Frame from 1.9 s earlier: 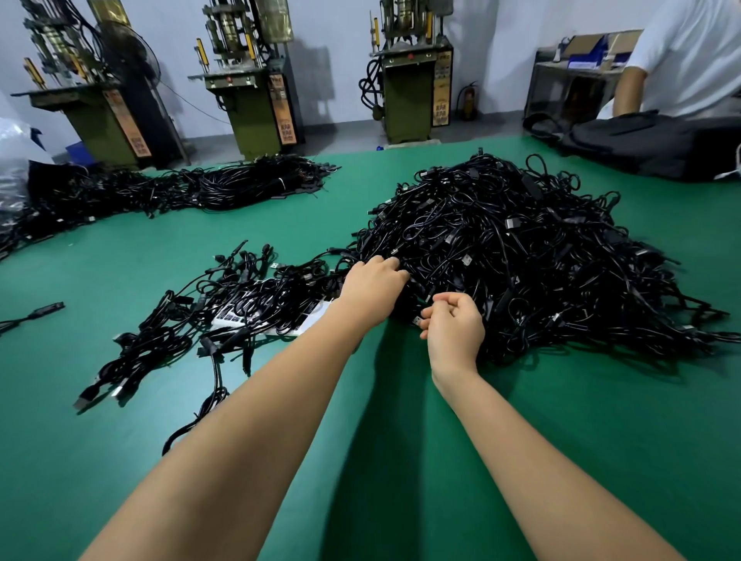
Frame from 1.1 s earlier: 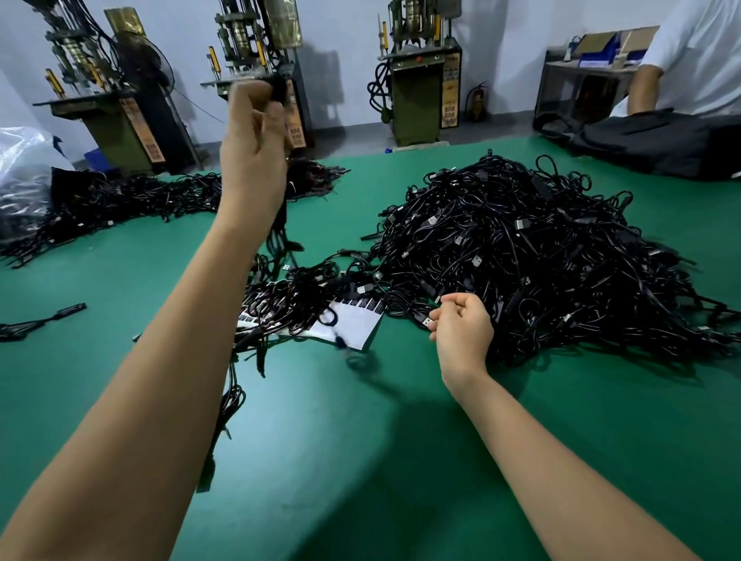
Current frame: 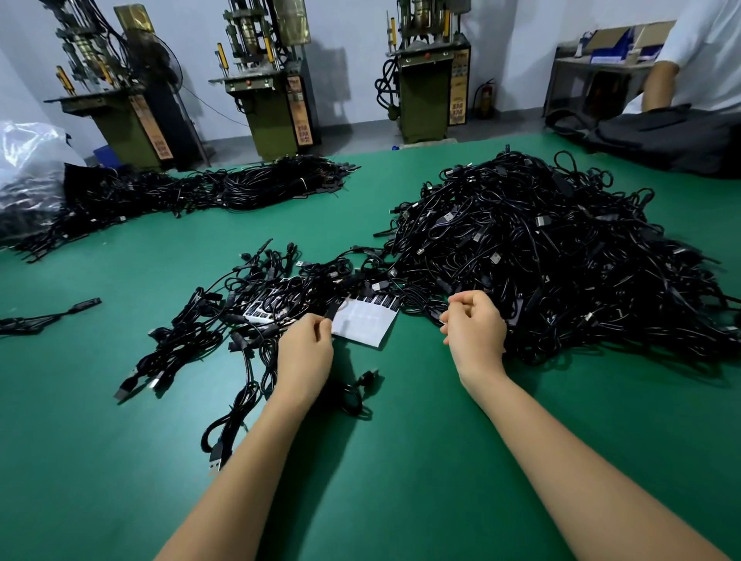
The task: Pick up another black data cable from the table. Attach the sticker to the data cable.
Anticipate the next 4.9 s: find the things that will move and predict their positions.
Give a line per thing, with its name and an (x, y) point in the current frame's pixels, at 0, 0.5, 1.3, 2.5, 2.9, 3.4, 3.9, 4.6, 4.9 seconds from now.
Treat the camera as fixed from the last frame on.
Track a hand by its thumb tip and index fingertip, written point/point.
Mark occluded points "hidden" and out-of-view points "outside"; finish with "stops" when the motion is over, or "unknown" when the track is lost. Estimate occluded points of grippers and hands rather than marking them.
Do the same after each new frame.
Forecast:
black bundled data cable: (344, 387) (341, 388) (340, 389) (340, 383) (340, 383) (339, 384) (337, 382) (371, 396) (369, 399)
small black label sticker: hidden hidden hidden (325, 322) (325, 322) (323, 324) (335, 304) (412, 320) (410, 317)
left hand: (323, 317)/(330, 326) (301, 318)/(314, 325) (297, 324)/(310, 331) (295, 318)/(308, 321) (293, 319)/(307, 321) (293, 320)/(306, 322) (287, 314)/(300, 315) (382, 329)/(394, 331) (383, 331)/(394, 333)
right hand: (458, 308)/(447, 304) (375, 302)/(369, 306) (334, 312)/(331, 317) (337, 312)/(338, 311) (338, 310)/(335, 315) (326, 312)/(322, 313) (342, 296)/(341, 287) (414, 314)/(420, 299) (414, 311)/(417, 300)

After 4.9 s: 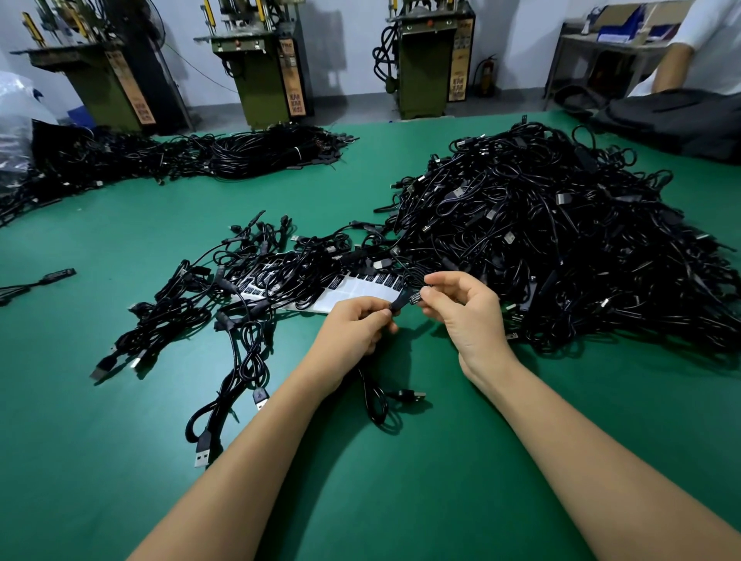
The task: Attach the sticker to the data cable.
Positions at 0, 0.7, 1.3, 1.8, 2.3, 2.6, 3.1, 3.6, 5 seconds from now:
small black label sticker: (416, 298) (401, 308) (399, 309) (399, 311) (397, 312) (397, 310) (402, 304) stops
left hand: (386, 312)/(399, 315) (388, 314)/(402, 317) (390, 315)/(402, 319) (389, 315)/(401, 320) (395, 317)/(403, 327) (393, 315)/(404, 324) (394, 303)/(398, 319) (397, 309)/(401, 316) (396, 306)/(403, 298)
right hand: (421, 291)/(425, 280) (406, 302)/(419, 285) (406, 302)/(418, 287) (405, 304)/(415, 289) (403, 306)/(410, 284) (401, 305)/(415, 284) (412, 296)/(422, 281) (414, 294)/(412, 291) (408, 302)/(401, 295)

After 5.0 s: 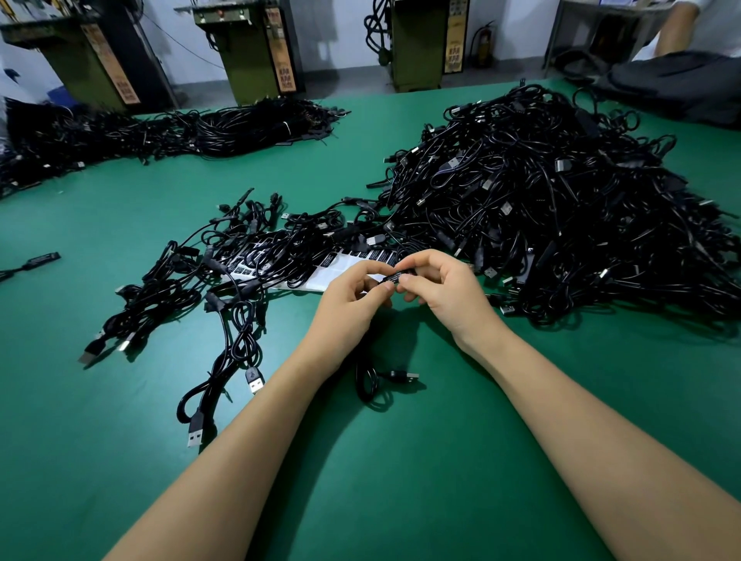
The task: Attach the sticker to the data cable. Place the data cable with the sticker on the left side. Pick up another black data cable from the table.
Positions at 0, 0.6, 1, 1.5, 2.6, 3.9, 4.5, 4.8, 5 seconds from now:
black bundled data cable: (366, 364) (358, 364) (296, 322) (131, 212) hidden hidden hidden hidden hidden
black bundled data cable: hidden hidden hidden hidden (408, 276) (293, 328) (292, 327) (288, 336) (283, 339)
left hand: (390, 281)/(397, 273) (385, 284)/(393, 276) (302, 242)/(303, 238) (118, 189)/(120, 187) (402, 251)/(386, 238) (373, 288)/(372, 278) (384, 289)/(381, 295) (385, 289)/(382, 288) (370, 289)/(366, 295)
right hand: (402, 278)/(395, 270) (397, 281)/(397, 271) (414, 269)/(411, 267) (431, 262)/(425, 261) (485, 259)/(477, 250) (401, 273)/(397, 272) (399, 275)/(397, 285) (396, 281)/(394, 280) (399, 282)/(397, 278)

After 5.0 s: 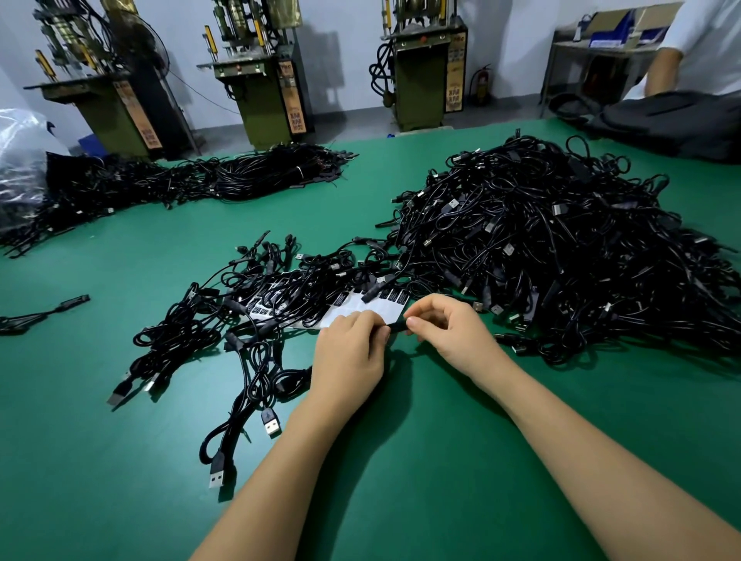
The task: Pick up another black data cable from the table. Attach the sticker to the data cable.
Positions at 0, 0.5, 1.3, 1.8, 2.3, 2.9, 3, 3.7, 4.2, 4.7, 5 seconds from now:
small black label sticker: hidden hidden hidden hidden hidden hidden hidden hidden hidden (373, 296) (422, 311)
white sheet of black stickers: (359, 308) (346, 312) (343, 311) (343, 310) (330, 311) (331, 314) (330, 314) stops
left hand: (381, 328)/(377, 334) (352, 323)/(352, 328) (374, 328)/(369, 329) (365, 326)/(362, 330) (360, 341)/(362, 332) (364, 341)/(364, 333) (363, 341)/(363, 333) (365, 338)/(363, 332) (363, 336)/(361, 332) (361, 340)/(362, 334) (369, 317)/(365, 329)
right hand: (409, 320)/(407, 317) (422, 291)/(416, 279) (386, 299)/(392, 301) (396, 296)/(394, 294) (374, 302)/(378, 303) (383, 300)/(381, 301) (382, 300)/(382, 300) (379, 297)/(382, 298) (375, 298)/(376, 297) (383, 297)/(377, 289) (430, 306)/(433, 294)

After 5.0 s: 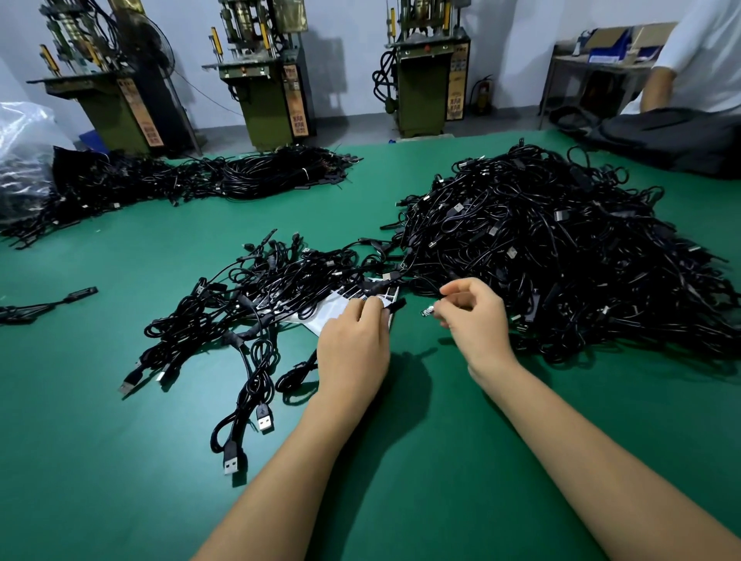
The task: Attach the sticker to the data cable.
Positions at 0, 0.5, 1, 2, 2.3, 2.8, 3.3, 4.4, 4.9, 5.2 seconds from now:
black bundled data cable: (301, 374) (316, 371) (322, 368) (322, 361) (324, 360) (324, 361) (325, 360) (326, 361) stops
small black label sticker: (428, 310) (433, 310) (416, 314) (412, 317) (414, 315) (413, 318) stops
left hand: (377, 314)/(374, 326) (396, 330)/(407, 323) (399, 329)/(397, 322) (406, 333)/(383, 324) (407, 333)/(384, 324) (406, 333)/(384, 325) (409, 325)/(386, 325) (395, 327)/(384, 323) (408, 321)/(383, 325) (407, 324)/(380, 325)
right hand: (436, 306)/(440, 294) (433, 311)/(445, 300) (420, 305)/(437, 298) (419, 307)/(434, 303) (421, 303)/(436, 300) (420, 306)/(435, 303) (420, 308)/(434, 304) (423, 307)/(436, 302) (421, 309)/(433, 302) (421, 310)/(429, 305)

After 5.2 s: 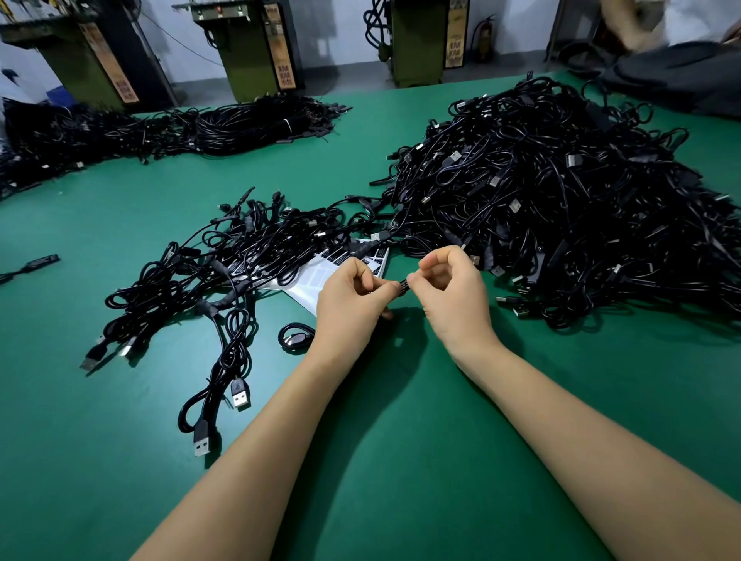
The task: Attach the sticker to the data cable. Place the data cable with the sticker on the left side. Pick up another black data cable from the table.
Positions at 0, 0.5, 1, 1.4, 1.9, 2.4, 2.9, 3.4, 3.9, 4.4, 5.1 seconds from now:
black bundled data cable: (301, 337) (301, 337) (301, 337) (303, 337) (301, 337) (302, 338) (191, 279) (159, 307) (131, 335) stops
black bundled data cable: hidden hidden hidden hidden hidden hidden hidden hidden hidden (377, 236) (395, 135)
small black label sticker: (403, 286) (403, 286) (402, 280) (407, 282) (407, 279) (408, 277) (215, 183) hidden hidden hidden hidden
left hand: (396, 288)/(365, 290) (394, 287)/(363, 289) (390, 278)/(371, 284) (408, 283)/(408, 282) (398, 283)/(408, 284) (393, 281)/(398, 283) (179, 189)/(199, 192) (154, 255)/(144, 274) (340, 250)/(333, 244) (356, 247)/(352, 238) (330, 101)/(345, 96)
right hand: (411, 273)/(420, 266) (410, 275)/(419, 266) (410, 261)/(414, 268) (414, 268)/(412, 274) (404, 271)/(409, 276) (437, 254)/(425, 260) (429, 255)/(422, 263) (428, 260)/(421, 265) (424, 261)/(418, 269) stops

